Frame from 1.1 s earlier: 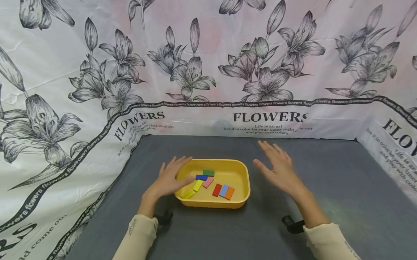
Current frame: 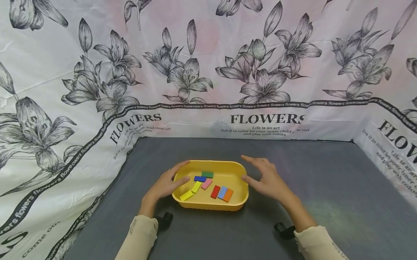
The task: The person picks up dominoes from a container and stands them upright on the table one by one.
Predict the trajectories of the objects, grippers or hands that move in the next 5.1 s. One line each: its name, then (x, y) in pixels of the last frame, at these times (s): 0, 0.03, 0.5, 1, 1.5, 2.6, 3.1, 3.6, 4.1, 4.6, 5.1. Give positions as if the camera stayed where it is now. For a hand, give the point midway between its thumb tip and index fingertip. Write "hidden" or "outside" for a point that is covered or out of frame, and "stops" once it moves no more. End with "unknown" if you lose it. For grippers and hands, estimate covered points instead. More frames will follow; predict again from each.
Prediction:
red domino: (215, 191) (215, 191) (215, 191) (215, 191) (215, 191) (212, 193) (212, 183) (226, 166) (257, 161) (261, 179) (262, 181)
right hand: (244, 167) (244, 168) (237, 176) (226, 180) (219, 190) (214, 195) (212, 185) (228, 167) (259, 159) (263, 177) (264, 180)

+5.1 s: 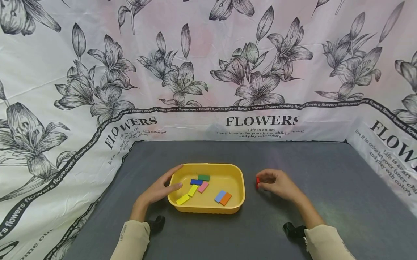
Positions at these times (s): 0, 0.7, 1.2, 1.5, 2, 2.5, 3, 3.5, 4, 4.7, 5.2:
light blue domino: (220, 196) (220, 196) (220, 196) (220, 196) (220, 196) (220, 196) (219, 197) (217, 196) (217, 195) (217, 194) (215, 187)
right hand: (260, 182) (259, 181) (256, 176) (252, 174) (229, 182) (219, 192) (220, 197) (217, 196) (218, 197) (217, 194) (216, 186)

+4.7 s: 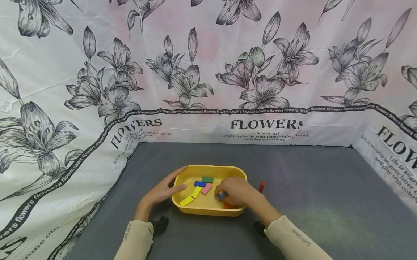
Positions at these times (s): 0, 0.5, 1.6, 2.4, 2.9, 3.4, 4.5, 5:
light blue domino: (222, 196) (220, 189) (250, 171) (271, 183) (269, 186) stops
right hand: (221, 197) (221, 189) (252, 169) (272, 181) (272, 185) (271, 186) (269, 180) (253, 176)

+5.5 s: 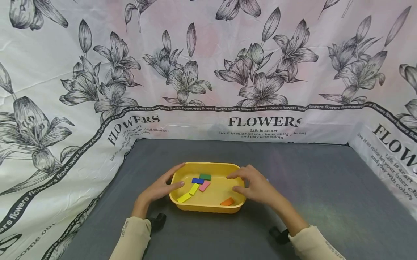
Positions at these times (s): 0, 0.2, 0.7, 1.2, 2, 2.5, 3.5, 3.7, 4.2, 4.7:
orange domino: (227, 202) (227, 202) (227, 202) (224, 201) (223, 197) (221, 191) (257, 163) (266, 165) (276, 174) (275, 183)
right hand: (234, 183) (228, 188) (226, 202) (229, 200) (226, 196) (222, 192) (258, 163) (268, 164) (278, 172) (277, 182)

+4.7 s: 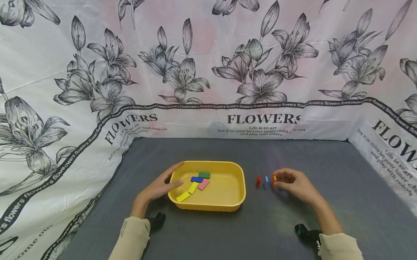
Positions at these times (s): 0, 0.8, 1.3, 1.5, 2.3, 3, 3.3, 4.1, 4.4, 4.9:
pink domino: (203, 184) (203, 184) (203, 184) (203, 184) (203, 184) (203, 184) (203, 184) (200, 187) (201, 188) (211, 179)
right hand: (276, 179) (275, 181) (275, 181) (275, 181) (256, 171) (213, 181) (204, 185) (202, 188) (202, 187) (211, 180)

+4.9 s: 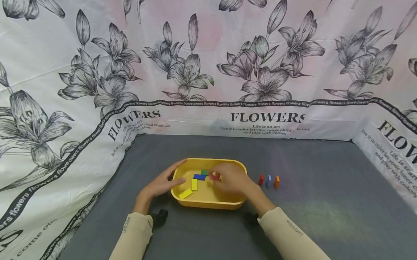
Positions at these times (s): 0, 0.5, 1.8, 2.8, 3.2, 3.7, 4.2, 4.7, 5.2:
pink domino: (214, 177) (241, 166) (287, 178) (285, 182) stops
right hand: (214, 178) (241, 164) (288, 177) (286, 181) (287, 181) (286, 180) (270, 170) (228, 170) (211, 175)

